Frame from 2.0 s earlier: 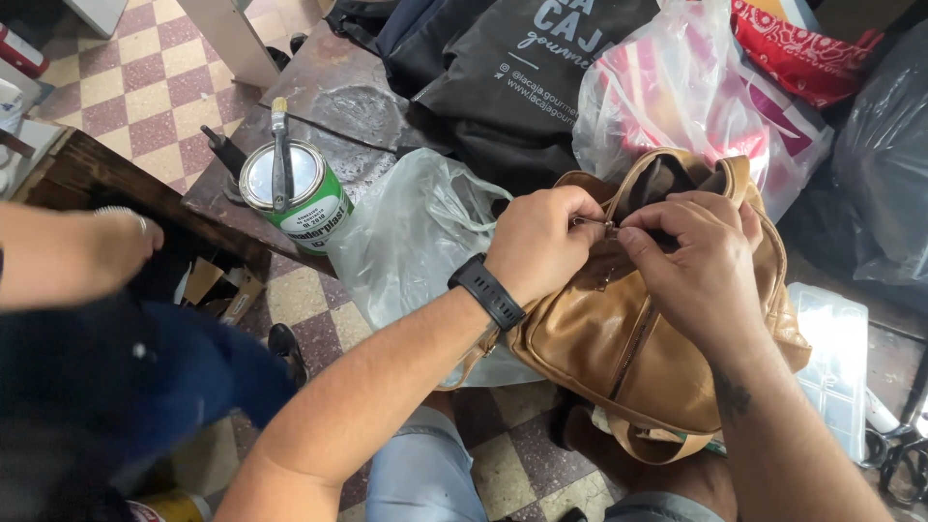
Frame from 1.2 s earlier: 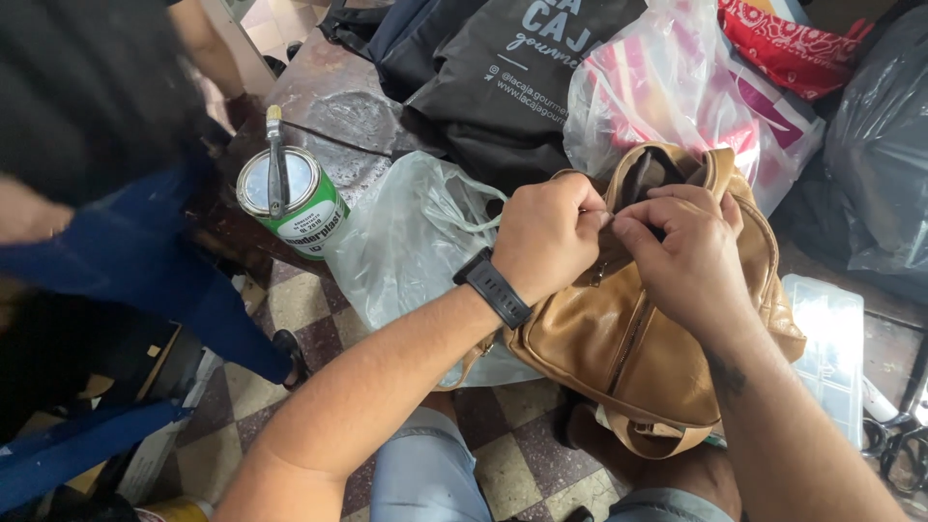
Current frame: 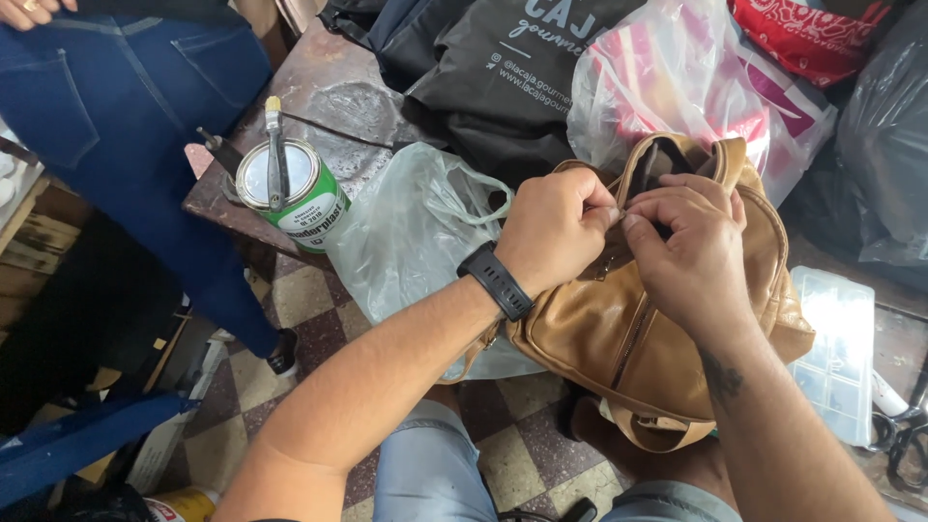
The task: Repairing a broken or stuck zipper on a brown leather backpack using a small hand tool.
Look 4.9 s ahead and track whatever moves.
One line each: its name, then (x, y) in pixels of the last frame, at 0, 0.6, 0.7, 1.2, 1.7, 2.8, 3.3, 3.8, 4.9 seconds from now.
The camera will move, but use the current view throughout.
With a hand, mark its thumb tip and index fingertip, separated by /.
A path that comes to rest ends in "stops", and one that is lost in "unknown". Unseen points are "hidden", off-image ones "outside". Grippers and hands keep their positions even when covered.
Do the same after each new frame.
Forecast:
brown leather backpack: (660, 304) (658, 306) (658, 306) (658, 306) (657, 306) (658, 305) (655, 304) (633, 297) (616, 297)
left hand: (606, 208)/(611, 209) (601, 210)/(601, 218) (599, 209)/(600, 217) (603, 211)/(603, 222) (604, 208)/(604, 215) (607, 205)/(606, 208) (599, 205)/(602, 189) (605, 234)/(593, 219) (579, 228)/(579, 235)
right hand: (630, 222)/(630, 227) (635, 220)/(633, 224) (635, 220)/(631, 224) (630, 219)/(631, 230) (633, 226)/(633, 213) (630, 227)/(638, 203) (616, 211)/(611, 207) (639, 205)/(640, 203) (616, 220)/(619, 229)

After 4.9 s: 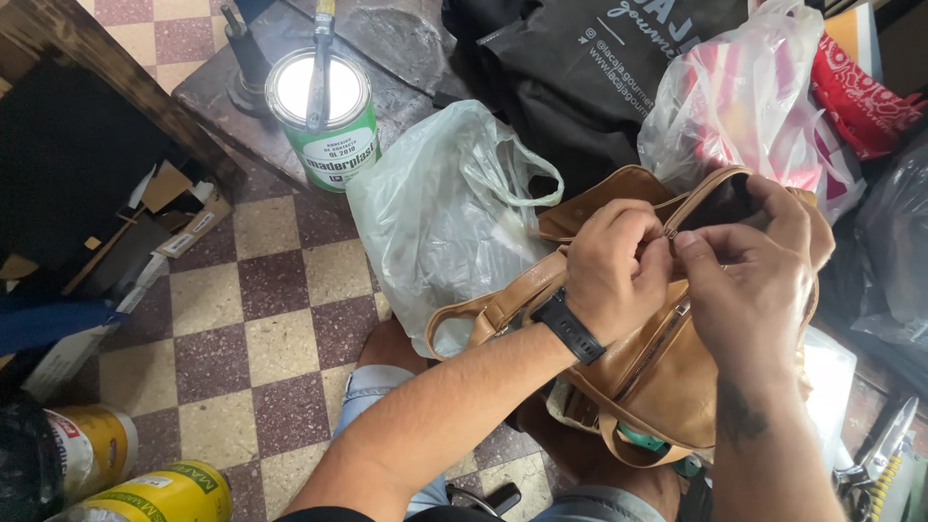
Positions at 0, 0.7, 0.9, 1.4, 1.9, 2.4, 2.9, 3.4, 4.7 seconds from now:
left hand: (654, 237)/(653, 245) (644, 231)/(645, 233) (646, 233)/(646, 231) (651, 235)/(651, 201) (655, 238)/(667, 202) (650, 241)/(668, 208) (646, 238)/(658, 203) (651, 236)/(651, 236) (647, 240)/(648, 227)
right hand: (688, 238)/(687, 248) (689, 245)/(693, 237) (685, 242)/(680, 236) (683, 228)/(670, 220) (693, 229)/(689, 229) (677, 247)/(677, 246) (674, 239)/(672, 226) (683, 235)/(678, 232) (701, 237)/(698, 234)

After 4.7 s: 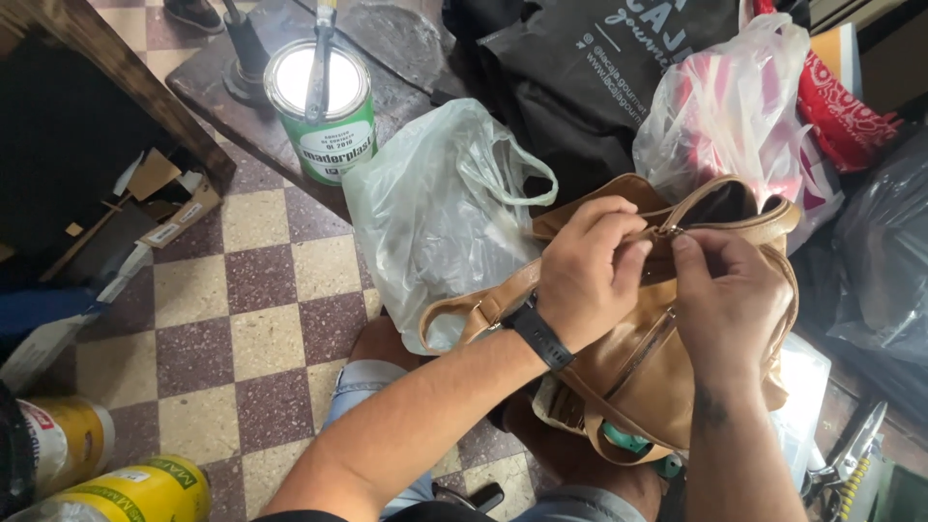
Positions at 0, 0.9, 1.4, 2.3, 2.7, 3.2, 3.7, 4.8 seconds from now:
brown leather backpack: (660, 322) (664, 322) (660, 321) (666, 321) (679, 315) (734, 369) (886, 388) (704, 310)
left hand: (638, 239)/(640, 226) (654, 230)/(654, 236) (653, 232)/(645, 237) (670, 231)/(669, 227) (639, 232)/(642, 237) (856, 244)/(838, 241) outside (683, 64)/(706, 65)
right hand: (689, 238)/(687, 236) (685, 237)/(681, 232) (683, 238)/(679, 232) (710, 226)/(714, 229) (838, 203)/(829, 205) outside/(913, 237) outside (855, 394)/(859, 393)

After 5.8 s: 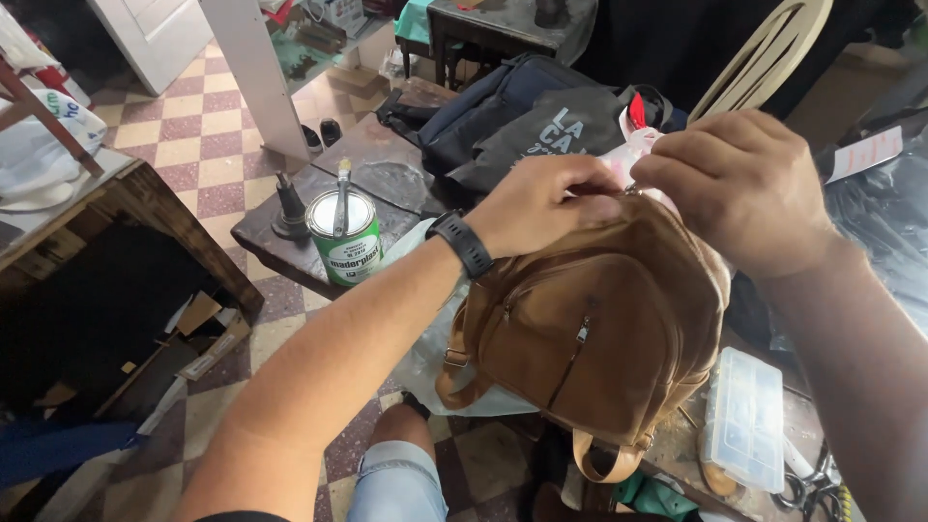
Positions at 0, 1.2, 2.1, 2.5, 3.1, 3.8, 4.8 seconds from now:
brown leather backpack: (594, 322) (620, 337) (668, 364) (672, 404) (655, 412) (705, 427) (661, 394)
left hand: (616, 210)/(614, 201) (567, 228)/(563, 229) (667, 274)/(684, 239) (646, 371)/(657, 354) (619, 359)/(607, 356) (677, 349)/(678, 341) (655, 345)/(660, 327)
right hand: (635, 174)/(637, 176) (771, 287)/(768, 278) (782, 335)/(727, 348) (742, 390)/(713, 380) (681, 398)/(658, 366) (730, 403)/(729, 362) (690, 345)/(725, 358)

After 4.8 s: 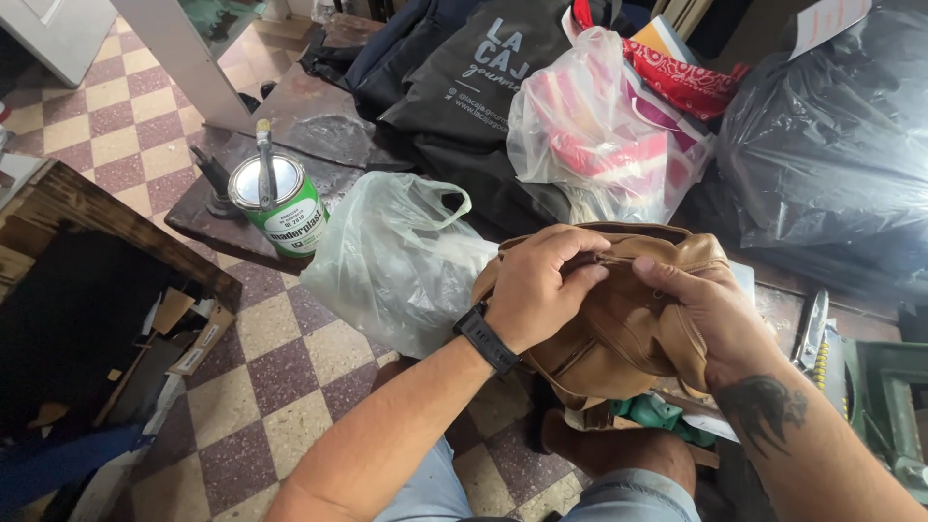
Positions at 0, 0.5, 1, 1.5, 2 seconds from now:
brown leather backpack: (616, 316) (605, 306) (586, 304) stops
left hand: (605, 267)/(607, 247) (599, 257)/(602, 249) (590, 247)/(595, 243) (594, 253)/(602, 247) (595, 254)/(597, 250)
right hand: (643, 261)/(680, 269) (655, 254)/(670, 264) (634, 307)/(678, 266) (669, 274)/(687, 258) (688, 257)/(687, 237)

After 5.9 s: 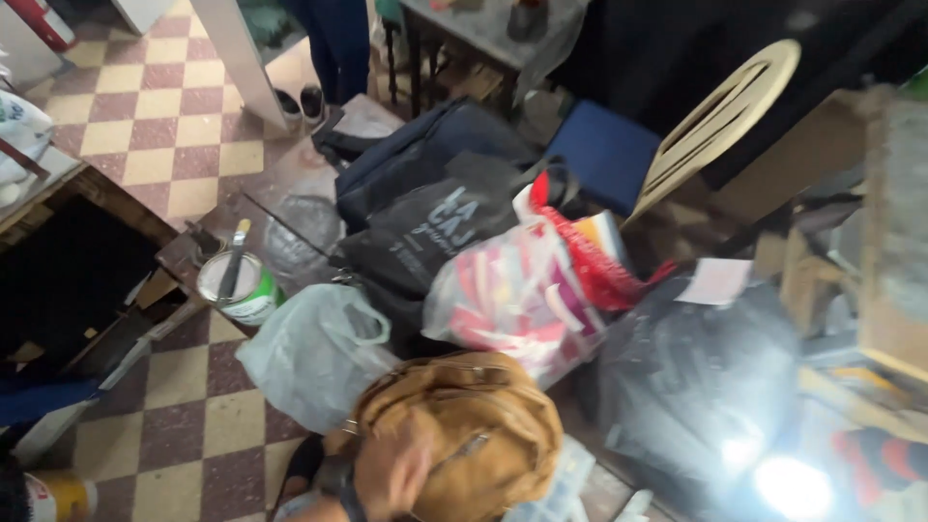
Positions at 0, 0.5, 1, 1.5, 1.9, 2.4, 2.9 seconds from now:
brown leather backpack: (461, 435) (469, 416) (469, 416) (469, 416) (459, 420) (463, 405) (458, 400)
thin metal needle tool: hidden hidden hidden (417, 458) (439, 395) (462, 351) (464, 350)

